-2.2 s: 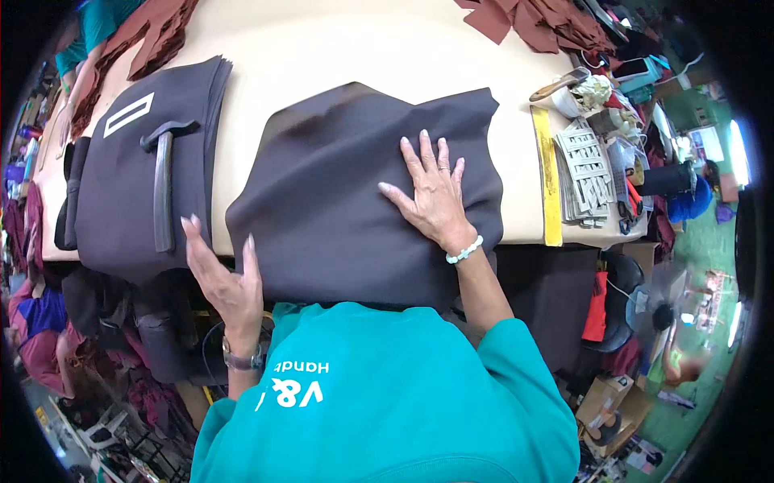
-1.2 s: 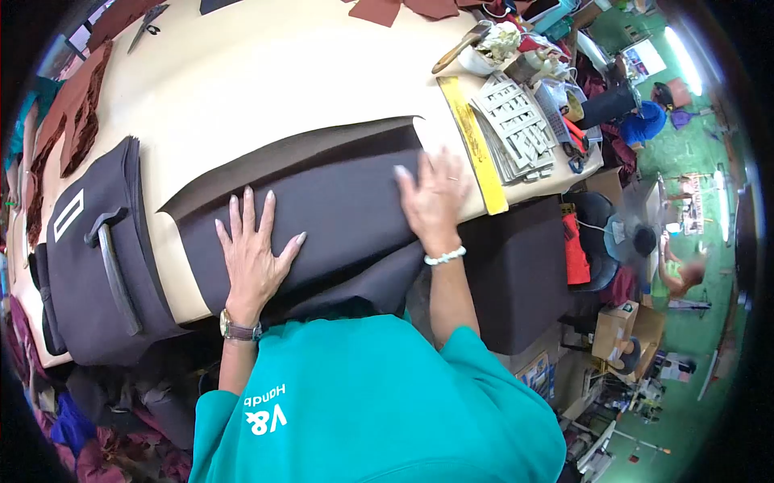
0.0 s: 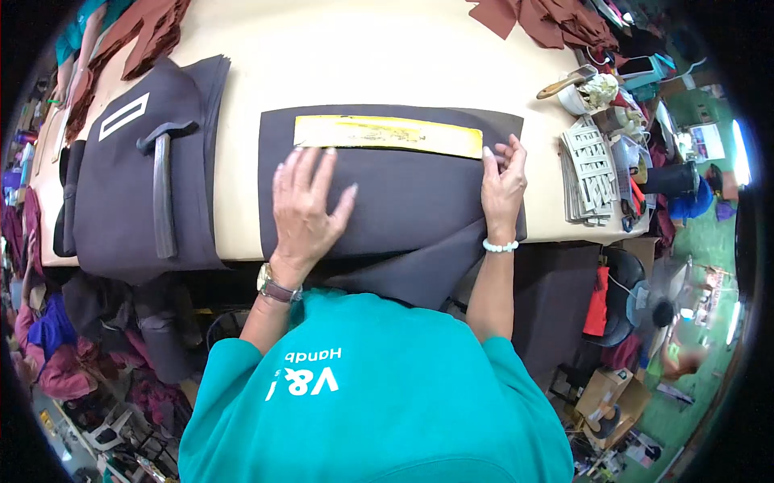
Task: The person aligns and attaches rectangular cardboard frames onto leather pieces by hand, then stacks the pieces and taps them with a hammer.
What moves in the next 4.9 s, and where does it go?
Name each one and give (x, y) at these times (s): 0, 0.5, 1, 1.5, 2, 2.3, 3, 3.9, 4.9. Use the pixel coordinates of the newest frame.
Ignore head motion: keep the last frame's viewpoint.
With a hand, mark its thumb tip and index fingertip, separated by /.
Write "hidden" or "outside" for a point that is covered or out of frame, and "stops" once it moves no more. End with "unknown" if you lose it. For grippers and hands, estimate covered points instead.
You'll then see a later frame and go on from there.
yellow guide strip: (389, 134) (389, 128) (393, 122) (393, 121) (392, 118) (392, 120) (393, 122) stops
left hand: (348, 190)/(331, 153) (320, 164)/(306, 137) stops
right hand: (486, 149)/(510, 138) (475, 159)/(479, 142) (468, 160)/(478, 137) (465, 160)/(478, 136) (462, 158)/(477, 135) (462, 158)/(477, 135) (463, 158)/(479, 135) (462, 158)/(481, 135) (457, 156)/(473, 132)

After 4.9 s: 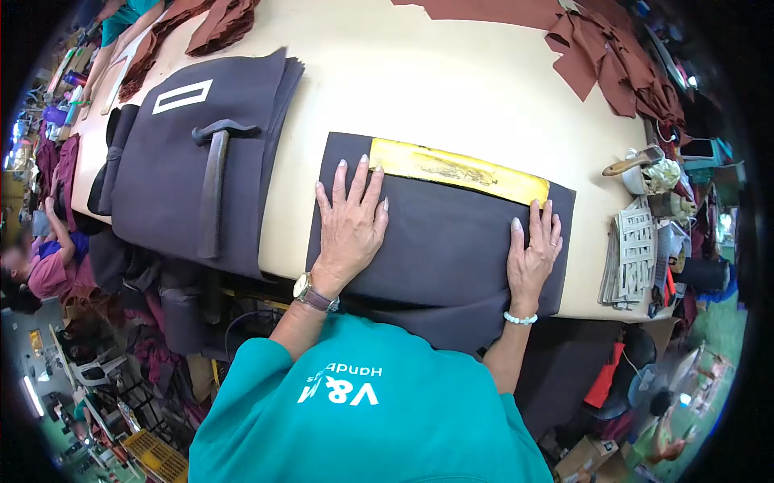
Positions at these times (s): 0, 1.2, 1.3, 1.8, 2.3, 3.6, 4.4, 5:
rectangular cardboard frame: hidden hidden hidden (647, 250) (652, 231) (456, 209) stops
left hand: (381, 205)/(378, 167) (416, 195)/(420, 164) (418, 195)/(419, 164) (418, 197)/(419, 165) (418, 199)/(417, 166) (398, 163)/(407, 139) (401, 185)/(410, 138) (403, 188)/(412, 141)
right hand: (515, 223)/(536, 201) (629, 245)/(633, 259) (622, 241)/(632, 261) (621, 244)/(634, 263) (623, 244)/(631, 255) (499, 214)/(509, 185) (501, 205)/(516, 178) (518, 221)/(536, 198)

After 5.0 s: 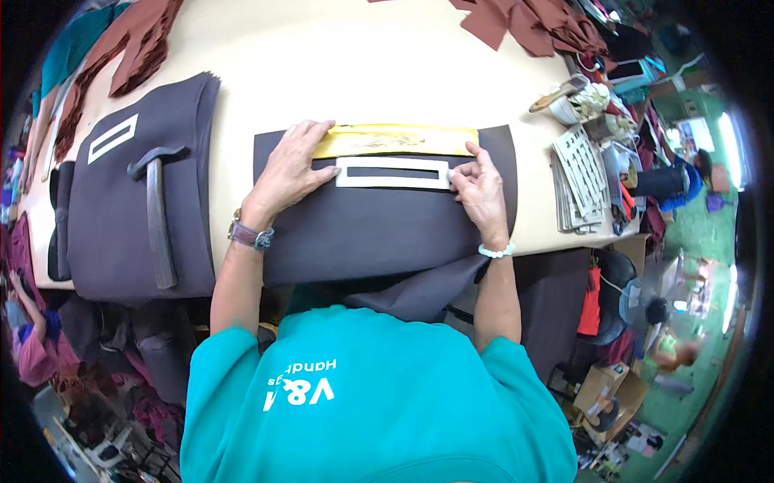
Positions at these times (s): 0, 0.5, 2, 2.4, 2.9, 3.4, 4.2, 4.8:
dark leather sheet: (385, 223) (385, 223) (385, 223) (385, 223) (385, 223) (385, 223) (141, 280) (139, 229)
yellow guide strip: (397, 139) (397, 139) (397, 139) (397, 139) (384, 135) (493, 133) (518, 162) (518, 162)
rectangular cardboard frame: (393, 173) (394, 170) (391, 169) (394, 169) (394, 169) (394, 169) (64, 251) (102, 145)
left hand: (333, 168)/(332, 122) (334, 169)/(333, 124) (317, 196)/(355, 177) (320, 194)/(356, 178) (297, 215)/(296, 183) (298, 210)/(271, 183) (44, 345)/(22, 330) (72, 178)/(61, 168)
right hand: (454, 172)/(467, 146) (453, 167)/(470, 147) (443, 180)/(451, 150) (374, 200)/(379, 166) (455, 156)/(461, 128) (489, 151)/(501, 147) (231, 152)/(193, 121) (157, 158)/(163, 121)

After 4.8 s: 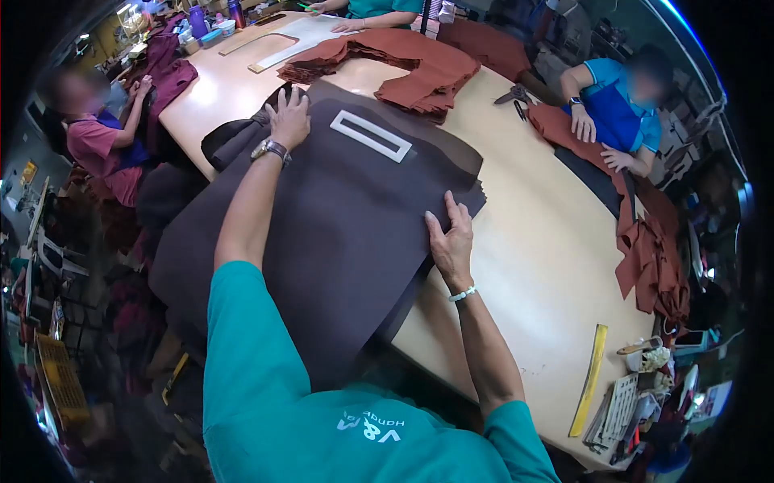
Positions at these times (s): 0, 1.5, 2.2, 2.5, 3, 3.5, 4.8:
dark leather sheet: (333, 223) (369, 215) stops
rectangular cardboard frame: (370, 135) (385, 144) stops
hammer: hidden (448, 272) (398, 253) stops
dark leather sheet: hidden hidden outside outside outside outside (491, 371)
left hand: (310, 116)/(307, 95) (406, 155)/(378, 130) (367, 138)/(378, 132) (397, 137)/(389, 99) (497, 362)/(512, 328) unknown
right hand: (428, 214)/(449, 193) (499, 239)/(511, 215) (466, 279)/(497, 251) (587, 444)/(597, 447) (571, 464)/(566, 469) outside/(561, 482) (508, 409)/(538, 390)

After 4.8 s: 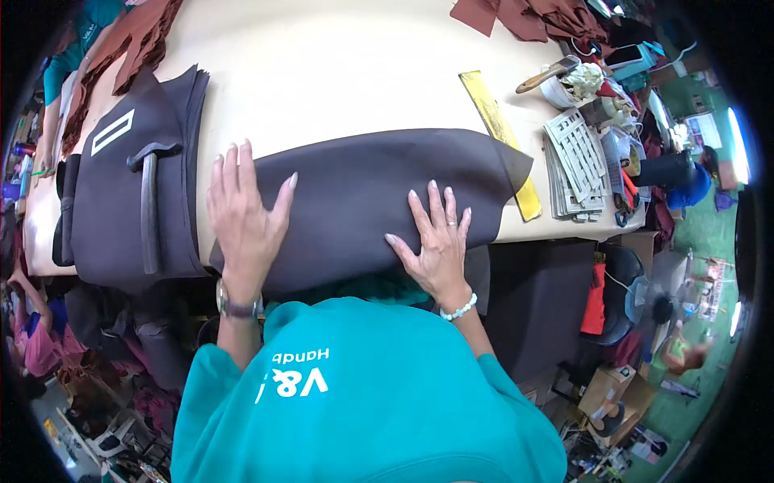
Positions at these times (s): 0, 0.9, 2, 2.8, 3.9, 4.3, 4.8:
yellow guide strip: (497, 130) (497, 130) (360, 142) (362, 116) (354, 112) (361, 110) (365, 108)
dark leather sheet: (363, 205) (358, 202) (372, 187) stops
left hand: (275, 182)/(241, 153) (373, 220)/(369, 170) (361, 218)/(337, 163) (302, 168)/(284, 138) stops
right hand: (390, 239)/(413, 194) (379, 218)/(393, 171) (433, 130)/(444, 107) (442, 148)/(451, 130) (439, 147)/(449, 128) (437, 147)/(450, 130) (432, 142)/(449, 128)

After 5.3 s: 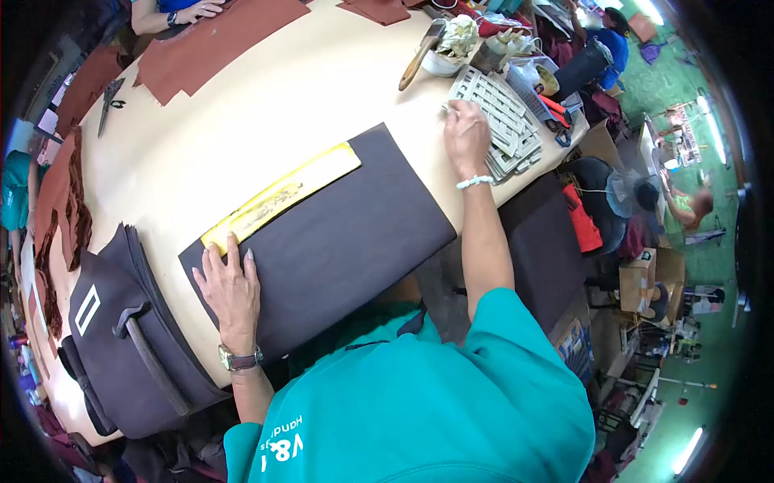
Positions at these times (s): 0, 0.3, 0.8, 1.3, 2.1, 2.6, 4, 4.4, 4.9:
rectangular cardboard frame: (462, 91) (464, 88) (463, 86) (466, 84) (487, 76) (441, 122) (347, 256) (288, 261) (277, 231)
left hand: (246, 257)/(228, 234) (247, 255)/(229, 234) (247, 255)/(227, 235) (246, 254)/(226, 235) (247, 254)/(230, 236) (369, 172)/(343, 151) (344, 278)/(332, 239) (277, 277)/(257, 244) (233, 252)/(213, 220)
right hand: (448, 111)/(450, 108) (449, 107)/(469, 111) (456, 104)/(467, 101) (461, 105)/(464, 107) (487, 97)/(479, 96) (457, 160)/(442, 151) (393, 213)/(386, 188) (333, 225)/(331, 196) (328, 199)/(337, 172)

